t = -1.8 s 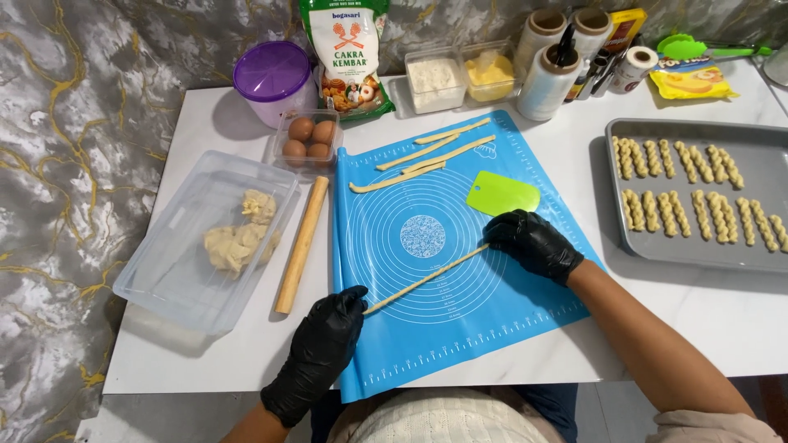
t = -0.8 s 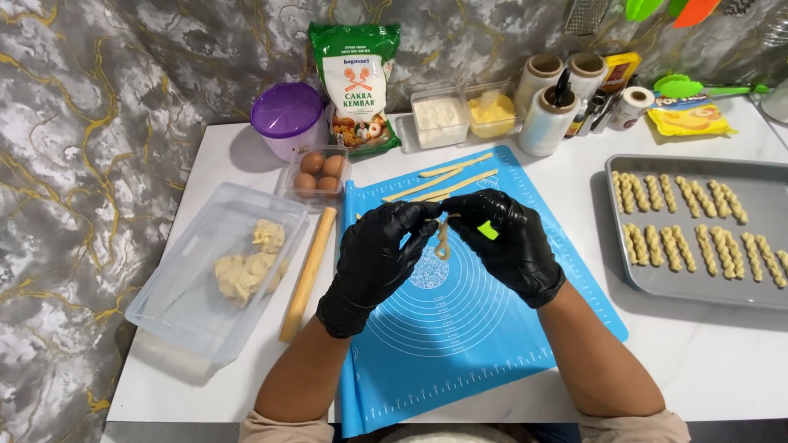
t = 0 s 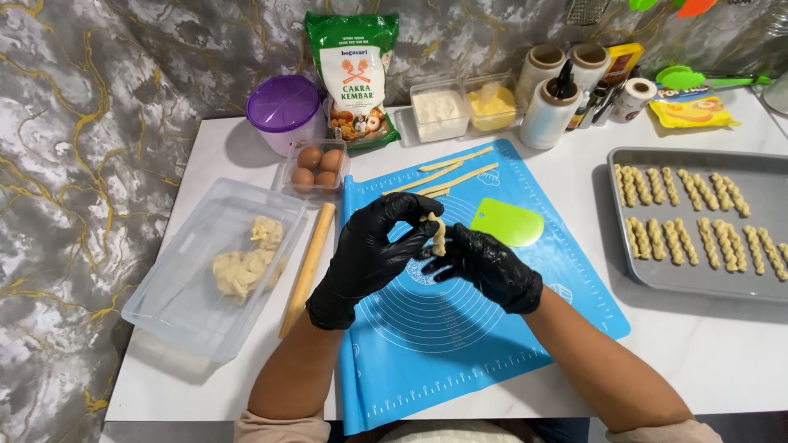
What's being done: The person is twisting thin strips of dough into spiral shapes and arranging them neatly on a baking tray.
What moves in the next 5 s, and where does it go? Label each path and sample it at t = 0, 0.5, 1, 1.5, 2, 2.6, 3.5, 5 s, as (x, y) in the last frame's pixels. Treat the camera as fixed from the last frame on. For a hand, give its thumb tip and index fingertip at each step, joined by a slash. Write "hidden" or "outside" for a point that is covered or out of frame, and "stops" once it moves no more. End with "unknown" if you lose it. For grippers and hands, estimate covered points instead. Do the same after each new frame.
thin dough strip: (438, 235) (441, 225) (440, 228) (441, 223) (449, 223) (449, 224) (461, 243) (436, 273)
left hand: (435, 222)/(439, 207) (424, 212)/(428, 200) (426, 211)/(424, 205) (426, 214)/(422, 209) (428, 214)/(420, 209) (443, 210)/(440, 195) (462, 226)/(462, 194) (440, 282)/(443, 268)
right hand: (455, 228)/(427, 234) (459, 246)/(455, 227) (451, 250)/(442, 232) (455, 238)/(454, 220) (456, 238)/(455, 216) (458, 240)/(459, 218) (455, 240)/(461, 223) (450, 258)/(442, 249)

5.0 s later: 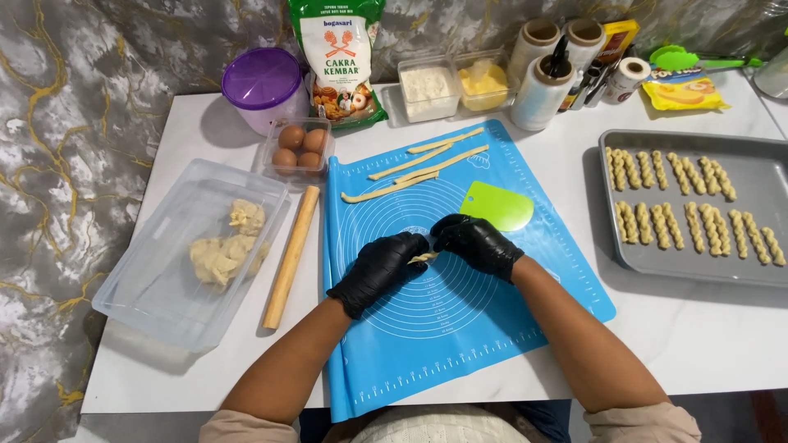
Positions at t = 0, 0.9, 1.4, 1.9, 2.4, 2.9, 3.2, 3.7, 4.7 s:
thin dough strip: (424, 257) (425, 259) (434, 257) (439, 254) (436, 256) (429, 262) (430, 263) stops
green plastic dough scraper: (497, 206) (497, 206) (497, 206) (492, 203) (491, 200) (442, 231) (438, 235) (445, 204) (489, 207)
left hand: (428, 267)/(431, 252) (409, 275)/(411, 261) (428, 255)/(431, 240) (432, 257)/(446, 242) (429, 254)/(438, 238) (424, 252)/(429, 245) (423, 256)/(429, 246) (419, 255)/(433, 236) (445, 234)/(449, 233)
right hand: (438, 242)/(430, 233) (448, 250)/(442, 244) (443, 250)/(432, 238) (495, 228)/(500, 172) (496, 227)/(518, 192) (458, 252)/(459, 224) (453, 258)/(453, 241) (449, 225)/(457, 208) (496, 200)/(498, 175)

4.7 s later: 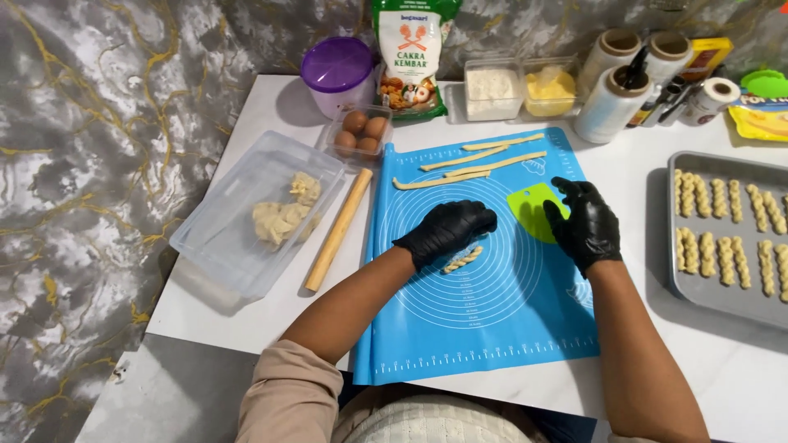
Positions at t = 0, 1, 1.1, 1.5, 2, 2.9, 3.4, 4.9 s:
thin dough strip: (463, 260) (463, 260) (463, 260) (464, 260) (492, 250) outside outside outside
green plastic dough scraper: (538, 210) (545, 208) (545, 208) (545, 208) (545, 208) (545, 208) (545, 208) (574, 192)
left hand: (488, 230)/(493, 230) (299, 162)/(307, 150) (350, 161)/(356, 149) (431, 218)/(439, 212) (431, 226)/(435, 213) (435, 221)/(448, 206) (437, 221)/(449, 207) (425, 178)/(425, 173)
right hand: (546, 205)/(552, 180) (510, 220)/(510, 201) (495, 237)/(492, 216) (480, 261)/(471, 247) (492, 258)/(486, 241) outside outside (555, 210)/(555, 192)

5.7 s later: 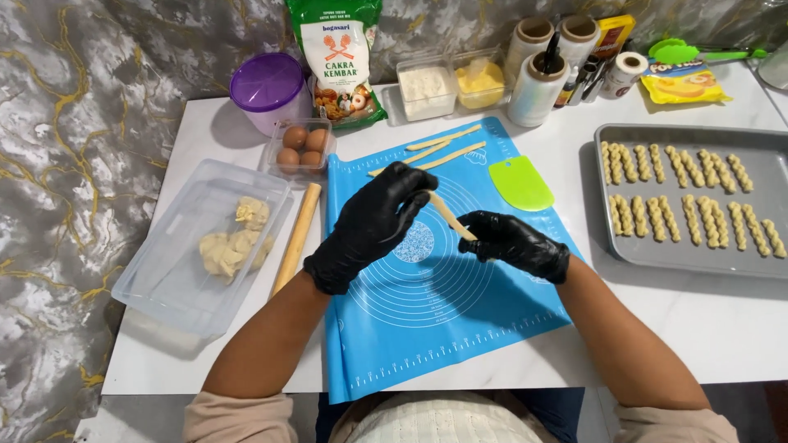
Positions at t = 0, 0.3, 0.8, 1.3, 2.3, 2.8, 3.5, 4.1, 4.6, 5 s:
thin dough strip: (449, 217) (446, 264) (448, 274) (445, 272) (410, 272) (412, 264) (416, 263) (391, 283) (399, 259) (401, 272)
left hand: (429, 193)/(436, 180) (400, 271)/(407, 261) (409, 280)/(413, 247) (447, 337)/(434, 269) (436, 391)/(442, 318) (420, 370)/(431, 309) (421, 385)/(418, 314) (419, 415)/(436, 343) (393, 361)/(405, 325) (395, 253)/(394, 220)
right hand: (469, 251)/(454, 225) (493, 261)/(480, 251) (489, 277)/(475, 249) (460, 303)/(453, 267) (380, 229)/(369, 189) (360, 203)/(349, 169) (422, 240)/(410, 203) (345, 227)/(334, 193) (427, 207)/(399, 206) (424, 212)/(420, 209)

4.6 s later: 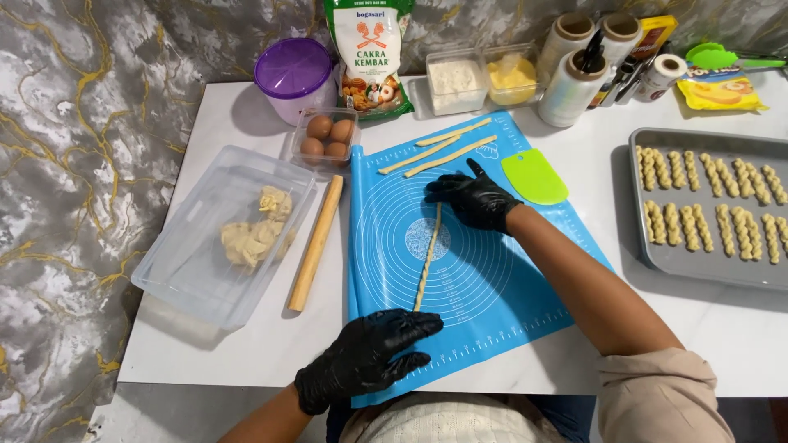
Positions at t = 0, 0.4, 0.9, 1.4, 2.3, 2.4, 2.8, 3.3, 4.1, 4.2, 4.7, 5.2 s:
thin dough strip: (428, 256) (423, 268) (422, 272) (507, 205) (476, 277) (481, 279) (475, 279) (464, 259) (469, 283) (462, 283) (447, 266) (436, 268)
left hand: (428, 361)/(441, 324) (428, 250)/(430, 216) (451, 220)/(459, 198) (521, 184)/(548, 163) (404, 304)/(419, 291) (419, 304)/(423, 293) (456, 323)/(449, 267) (454, 349)/(449, 291) (447, 361)/(446, 297) (447, 362)/(446, 298) (443, 366)/(437, 303) (431, 389)/(424, 326)
right hand: (454, 203)/(426, 201) (451, 209)/(446, 206) (449, 215)/(446, 203) (488, 243)/(483, 197) (531, 263)/(522, 256) (543, 257)/(525, 248) (508, 311)/(511, 262) (475, 256)/(473, 209) (483, 272)/(480, 227) (469, 255)/(465, 211) (417, 223)/(409, 178) (394, 205)/(387, 165)

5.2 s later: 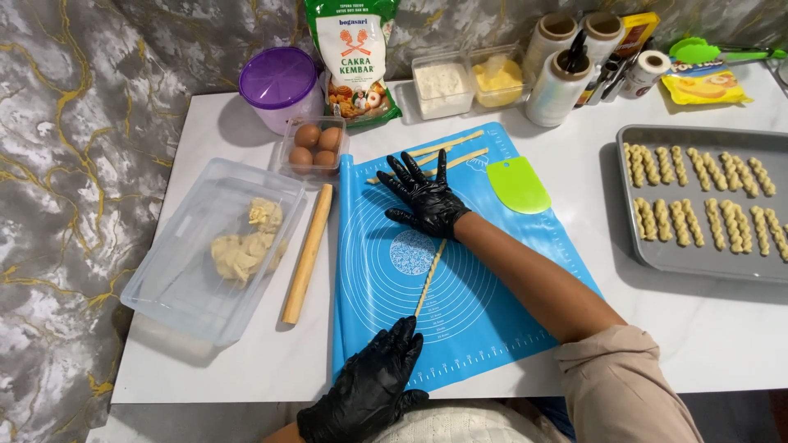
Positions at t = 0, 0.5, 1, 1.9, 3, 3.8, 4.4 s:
thin dough strip: (431, 274) (438, 275) (427, 275) (410, 282) (436, 214) (445, 225) (442, 219)
left hand: (430, 397)/(421, 333) (401, 351)/(395, 305) (375, 337)/(401, 320) (380, 334)/(378, 315) (415, 203)/(421, 191) (429, 201)/(439, 184) (436, 196)/(442, 182)
right hand: (386, 213)/(377, 172) (487, 238)/(466, 216) (443, 238)/(425, 209) (423, 224)/(432, 213) (451, 185)/(447, 169) (446, 194)/(445, 173) (454, 235)/(434, 241)

